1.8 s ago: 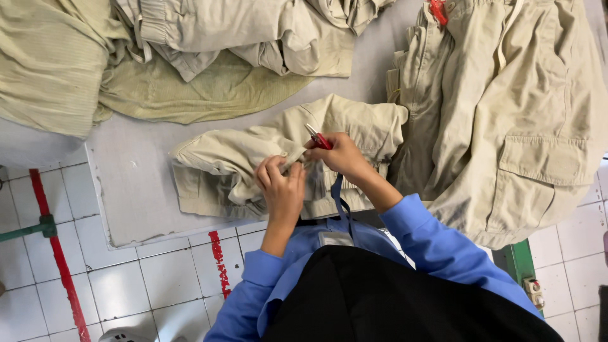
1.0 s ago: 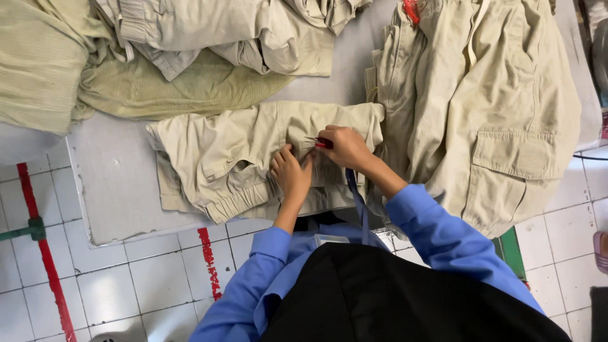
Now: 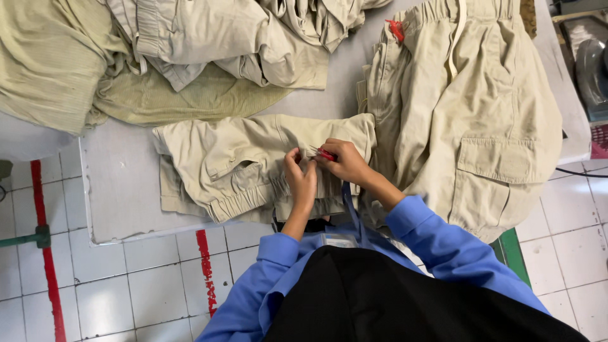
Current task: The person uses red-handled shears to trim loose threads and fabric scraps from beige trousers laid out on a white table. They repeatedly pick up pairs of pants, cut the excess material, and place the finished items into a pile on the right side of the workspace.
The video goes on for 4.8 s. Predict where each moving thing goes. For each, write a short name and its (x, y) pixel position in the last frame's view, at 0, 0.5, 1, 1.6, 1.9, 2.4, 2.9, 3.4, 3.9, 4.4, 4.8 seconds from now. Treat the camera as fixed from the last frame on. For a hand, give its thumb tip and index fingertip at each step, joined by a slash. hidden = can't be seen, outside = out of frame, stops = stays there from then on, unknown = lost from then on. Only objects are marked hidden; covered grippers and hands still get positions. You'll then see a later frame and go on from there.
red-handled thread snips: (324, 154) (320, 154) (319, 163) (361, 151) (363, 124) (329, 181) (303, 162) (297, 89) (281, 163) (283, 172) (282, 170)
beige cargo shorts: (266, 163) (266, 164) (262, 165) (260, 161) (261, 158) (262, 161) (259, 163) (254, 154) (245, 143) (248, 151) (253, 153)
left hand: (313, 166)/(300, 155) (303, 167)/(297, 155) (284, 166)/(290, 162) (326, 184)/(331, 175) (301, 189)/(301, 161) (237, 206)/(225, 185) (207, 178)/(198, 164) (238, 186)/(226, 186) (223, 149)/(224, 167) (224, 169)/(223, 148) (230, 166)/(237, 165)
right hand: (318, 164)/(325, 165) (314, 165)/(319, 167) (317, 173)/(320, 162) (342, 161)/(344, 164) (361, 130)/(364, 128) (326, 194)/(333, 173) (298, 172)/(303, 168) (285, 99)/(302, 113) (267, 168)/(260, 149) (276, 183)/(274, 178) (272, 180)/(271, 180)

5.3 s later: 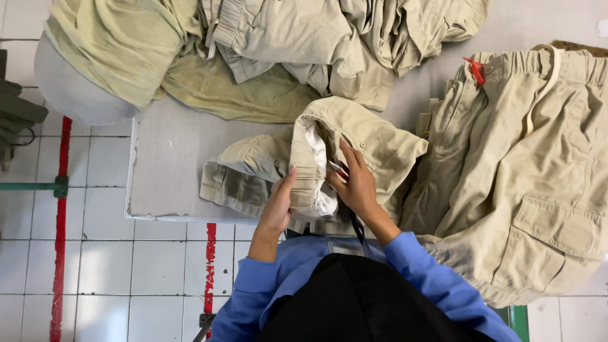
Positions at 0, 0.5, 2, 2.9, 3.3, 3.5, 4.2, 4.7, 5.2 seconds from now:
red-handled thread snips: (341, 172) (335, 196) (359, 149) (381, 199) (394, 183) (399, 188) (373, 198) (382, 172) (427, 162)
beige cargo shorts: (312, 163) (312, 162) (314, 181) (327, 179) (321, 178) (320, 177) (320, 177) (323, 177) (331, 178)
left hand: (308, 154)/(300, 167) (312, 180)/(317, 180) (342, 203)/(328, 161) (327, 175)/(333, 177) (314, 172)/(320, 169) (315, 172)/(319, 164) (311, 172)/(312, 165) (310, 177)/(314, 169) (330, 129)/(324, 124)
right hand: (327, 176)/(341, 146) (324, 194)/(329, 189) (354, 165)/(360, 170) (365, 197)/(370, 186) (384, 187)/(389, 177) (380, 179)/(385, 178) (358, 204)/(368, 189) (369, 181)/(383, 174) (413, 167)/(411, 174)

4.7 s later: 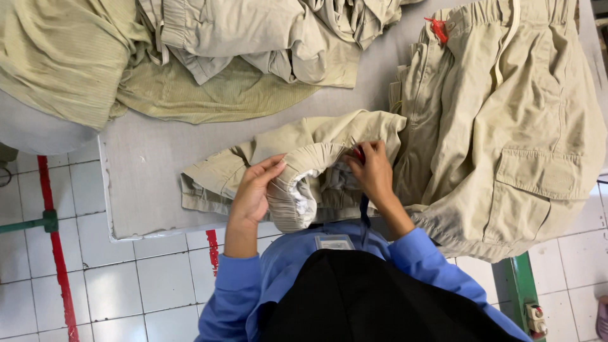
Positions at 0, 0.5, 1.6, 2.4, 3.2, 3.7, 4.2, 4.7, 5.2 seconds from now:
red-handled thread snips: (358, 151) (400, 133) (388, 162) (384, 170) (404, 173) (414, 154) (390, 160) (342, 154) (294, 149)
beige cargo shorts: (299, 167) (307, 167) (306, 162) (301, 162) (301, 165) (302, 170) (304, 171) (305, 107) (288, 105)
left hand: (284, 170)/(288, 161) (292, 118)/(288, 113) (285, 121)/(277, 130) (344, 182)/(346, 194) (306, 187)/(308, 182) (261, 161)/(261, 172) (283, 168)/(274, 161) unknown
right hand: (348, 163)/(360, 154) (386, 141)/(386, 148) (379, 174)/(376, 173) (368, 175)/(370, 178) (388, 173)/(394, 186) (402, 151)/(391, 160) (381, 172)/(389, 168) outside (287, 159)/(285, 154)

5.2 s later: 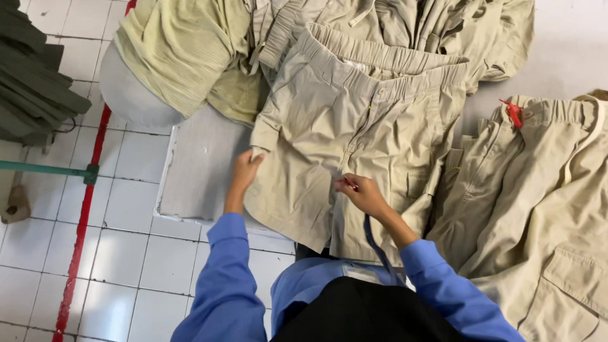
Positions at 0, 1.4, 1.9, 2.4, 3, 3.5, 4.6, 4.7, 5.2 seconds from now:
red-handled thread snips: (349, 183) (425, 169) (371, 167) (355, 171) (380, 164) (379, 143) (391, 132) (383, 137) (348, 173)
beige cargo shorts: (353, 143) (379, 137) (377, 134) (374, 137) (371, 139) (371, 136) (376, 130) stops
left hand: (268, 162)/(265, 162) (320, 158)/(313, 162) (328, 163)/(323, 158) (333, 165)/(329, 163) (357, 188)/(347, 178) (332, 158)/(325, 158) (319, 172)/(321, 167) (321, 173)/(320, 167) (332, 173)/(328, 166)
right hand: (339, 190)/(338, 185) (401, 173)/(407, 174) (373, 170)/(375, 147) (361, 180)/(360, 175) (376, 162)/(378, 159) (369, 151)/(374, 153) (381, 131)/(382, 134) (377, 137)/(378, 132) (337, 178)/(337, 149)

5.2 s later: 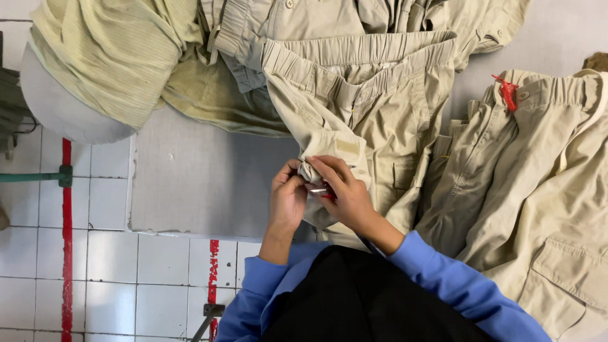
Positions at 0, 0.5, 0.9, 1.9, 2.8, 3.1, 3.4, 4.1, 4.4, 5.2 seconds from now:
red-handled thread snips: (324, 191) (356, 190) (358, 178) (346, 183) (355, 170) (362, 171) (382, 179) (396, 193) (409, 184) (370, 191)
beige cargo shorts: (359, 133) (361, 133) (359, 134) (358, 134) (355, 140) (352, 157) (349, 156) (360, 163) (367, 161) (367, 161)
left hand: (308, 183)/(304, 177) (317, 181)/(311, 180) (328, 191)/(323, 185) (336, 192)/(335, 184) (282, 195)/(279, 183) (322, 207)/(319, 193) (340, 204)/(333, 177) (334, 219)/(340, 225) (340, 202)/(337, 200) (310, 208)/(308, 183)
right hand: (313, 196)/(310, 166) (326, 193)/(330, 166) (334, 171)/(337, 179) (345, 193)/(354, 186) (336, 183)/(352, 164) (344, 180)/(351, 195) (362, 187)/(360, 197) (380, 192)/(382, 208) (393, 183)/(397, 202) (358, 191)/(354, 180)

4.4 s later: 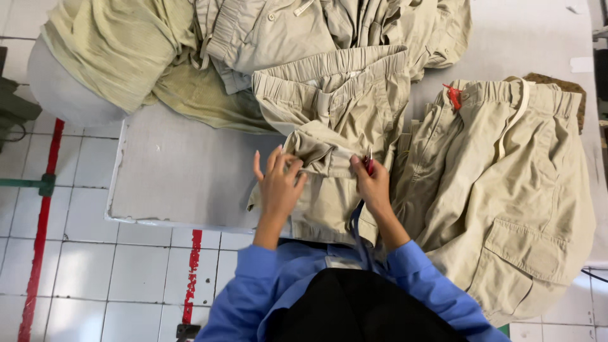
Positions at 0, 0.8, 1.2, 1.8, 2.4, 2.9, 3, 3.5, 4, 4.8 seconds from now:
red-handled thread snips: (369, 164) (335, 171) (326, 149) (360, 160) (346, 193) (359, 196) (353, 200) (376, 204) (378, 214) (384, 197)
beige cargo shorts: (331, 141) (329, 138) (326, 141) (321, 143) (319, 149) (314, 149) (311, 150) (307, 153) (303, 157) (296, 158)
left hand: (306, 175)/(303, 173) (277, 174)/(275, 148) (319, 178)/(302, 139) (251, 137)/(252, 133) (235, 167)/(239, 168) (205, 178)/(204, 182) (167, 171)/(170, 177) (308, 215)/(300, 197) (236, 191)/(231, 183) (358, 194)/(351, 190)
right hand: (355, 164)/(358, 181) (325, 172)/(321, 160) (316, 158)/(317, 148) (359, 168)/(361, 167) (338, 198)/(339, 192) (344, 203)/(340, 206) (339, 205)/(339, 211) (370, 214)/(379, 200) (365, 224)/(362, 219) (369, 195)/(365, 192)

